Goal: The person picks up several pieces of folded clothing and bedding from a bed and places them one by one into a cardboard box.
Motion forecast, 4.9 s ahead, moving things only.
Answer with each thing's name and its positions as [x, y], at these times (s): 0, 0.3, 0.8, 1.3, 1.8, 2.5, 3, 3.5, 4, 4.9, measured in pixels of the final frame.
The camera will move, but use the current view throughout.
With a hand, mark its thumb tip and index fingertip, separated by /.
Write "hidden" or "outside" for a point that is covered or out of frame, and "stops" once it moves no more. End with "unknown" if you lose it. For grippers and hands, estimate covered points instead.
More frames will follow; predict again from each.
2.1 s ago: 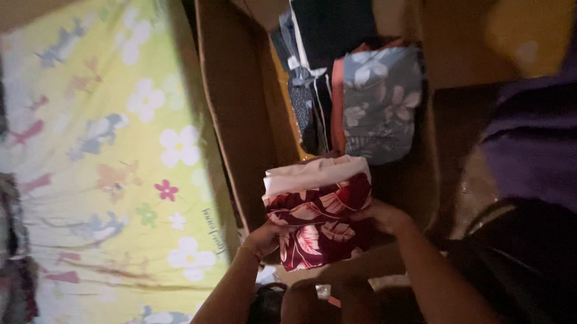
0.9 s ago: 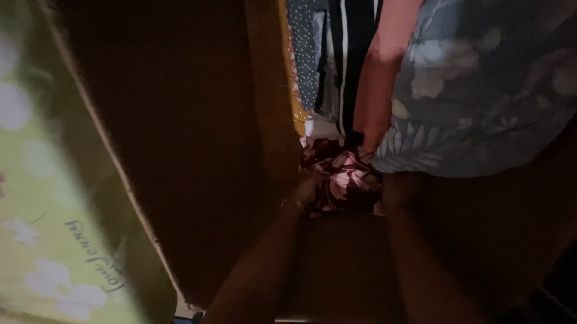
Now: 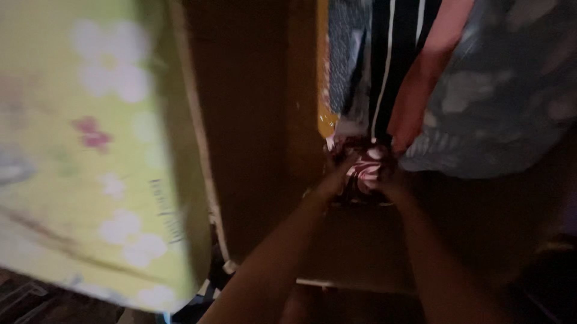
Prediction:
folded red floral clothes stack: [361, 171] [374, 194] stops
left hand: [354, 158]/[323, 153] [321, 232]/[322, 221] outside outside outside outside outside outside outside outside
right hand: [367, 178]/[379, 157] [403, 268]/[450, 230] outside outside outside outside outside outside outside outside

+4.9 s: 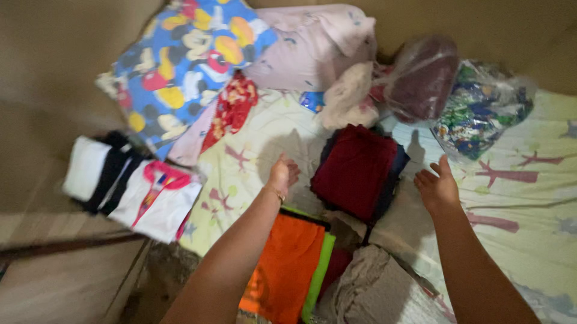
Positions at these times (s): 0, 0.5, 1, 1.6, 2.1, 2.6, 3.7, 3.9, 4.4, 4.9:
stack of folded maroon and dark shorts: [359, 173] [366, 184] [338, 200] [340, 185] [315, 194] [308, 295] outside outside outside outside
left hand: [283, 153]/[294, 161] [321, 150]/[330, 168] [319, 174]/[329, 179] [314, 159]/[322, 166] [287, 165]/[300, 169] [268, 255]/[292, 254] outside outside outside outside
right hand: [447, 159]/[431, 166] [425, 148]/[396, 155] [393, 147]/[376, 157] [371, 172]/[366, 180] [362, 188]/[383, 182] outside/[377, 319] outside outside outside outside

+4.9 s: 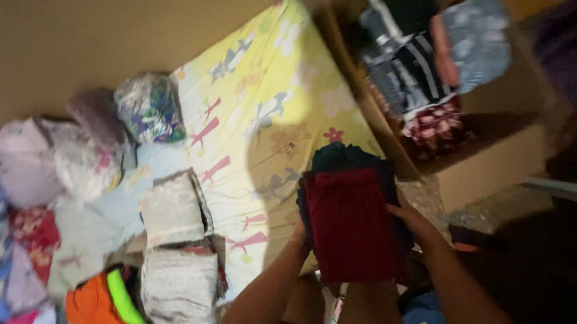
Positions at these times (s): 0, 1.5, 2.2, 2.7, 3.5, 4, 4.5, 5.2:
stack of folded maroon and dark shorts: [353, 221] [351, 173] [359, 171] [363, 172] [360, 167] [351, 175] [361, 177] [360, 177]
left hand: [305, 197]/[326, 194] [333, 195]/[342, 169] [369, 205]/[366, 176] [371, 178]/[341, 144] [374, 180]/[346, 168] [358, 177]/[341, 171] [343, 190]/[326, 176] [368, 173]/[351, 165]
right hand: [382, 205]/[390, 180] [394, 179]/[391, 174] [378, 198]/[380, 183] [388, 204]/[381, 195] [368, 200]/[360, 183] [387, 181]/[391, 170] [375, 205]/[370, 183] [391, 172]/[396, 168]

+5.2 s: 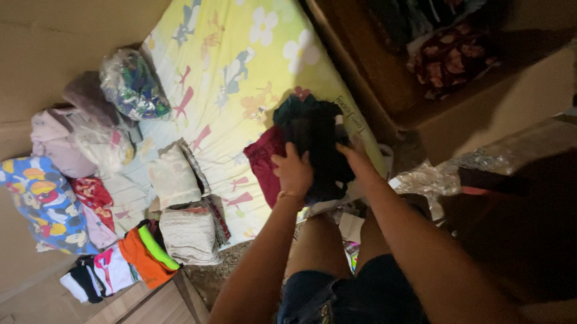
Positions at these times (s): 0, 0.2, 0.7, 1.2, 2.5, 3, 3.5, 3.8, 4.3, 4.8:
stack of folded maroon and dark shorts: [305, 153] [294, 156] [284, 153] [292, 155] [299, 165] [298, 167] [302, 168] [306, 173] [377, 122] [417, 54]
left hand: [307, 152]/[291, 145] [290, 163]/[273, 154] [282, 162]/[266, 155] [325, 136]/[296, 119] [243, 156]/[270, 148] [238, 154]/[268, 145] [256, 157]/[274, 146] [267, 156]/[288, 149] [331, 116]/[351, 109] [366, 31]/[386, 38]
right hand: [339, 144]/[351, 136] [312, 158]/[324, 146] [300, 161]/[310, 141] [335, 127]/[336, 127] [316, 136]/[328, 141] [310, 144]/[322, 146] [312, 149]/[330, 150] [316, 157]/[324, 145] [403, 70]/[402, 64] [444, 15]/[452, 28]

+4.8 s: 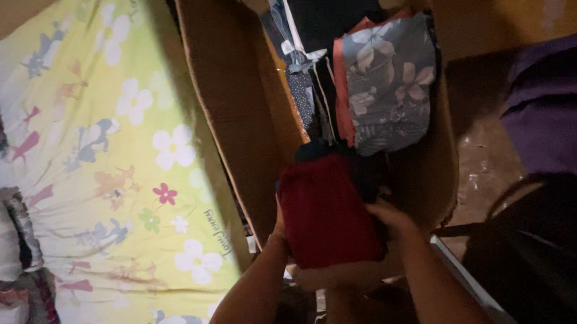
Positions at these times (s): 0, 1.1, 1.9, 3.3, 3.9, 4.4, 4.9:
stack of folded maroon and dark shorts: [330, 209] [362, 153] [366, 150] [393, 183] [393, 183] hidden hidden
left hand: [278, 189]/[302, 190] [310, 145]/[330, 138] [313, 138]/[320, 135] [224, 241]/[239, 228] outside outside outside
right hand: [356, 206]/[366, 200] [383, 127]/[407, 111] [391, 99]/[399, 103] [297, 244]/[321, 201] outside outside outside

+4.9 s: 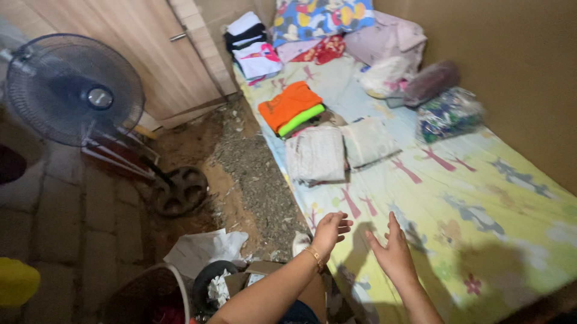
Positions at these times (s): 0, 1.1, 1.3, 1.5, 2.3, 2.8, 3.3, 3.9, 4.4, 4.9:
folded white shirt stack with pink collar: [258, 61] [258, 61] [258, 61] [258, 61] [258, 61] [258, 61] [258, 61] [248, 62] [249, 75] [245, 76]
left hand: [339, 213]/[347, 216] [241, 93]/[249, 95] [232, 80]/[239, 81] [226, 70]/[233, 72] [200, 28]/[207, 31] [211, 28]/[216, 34] [227, 27]/[226, 41] [226, 30]/[229, 43] [229, 40]/[231, 53] [237, 39]/[237, 50]
right hand: [367, 232]/[396, 212] [277, 98]/[296, 94] [269, 89]/[287, 88] [262, 78]/[277, 76] [232, 48]/[248, 51] [244, 42]/[255, 52] [251, 41]/[252, 50] [246, 41]/[246, 57] [248, 58]/[247, 72] [245, 57]/[247, 72]

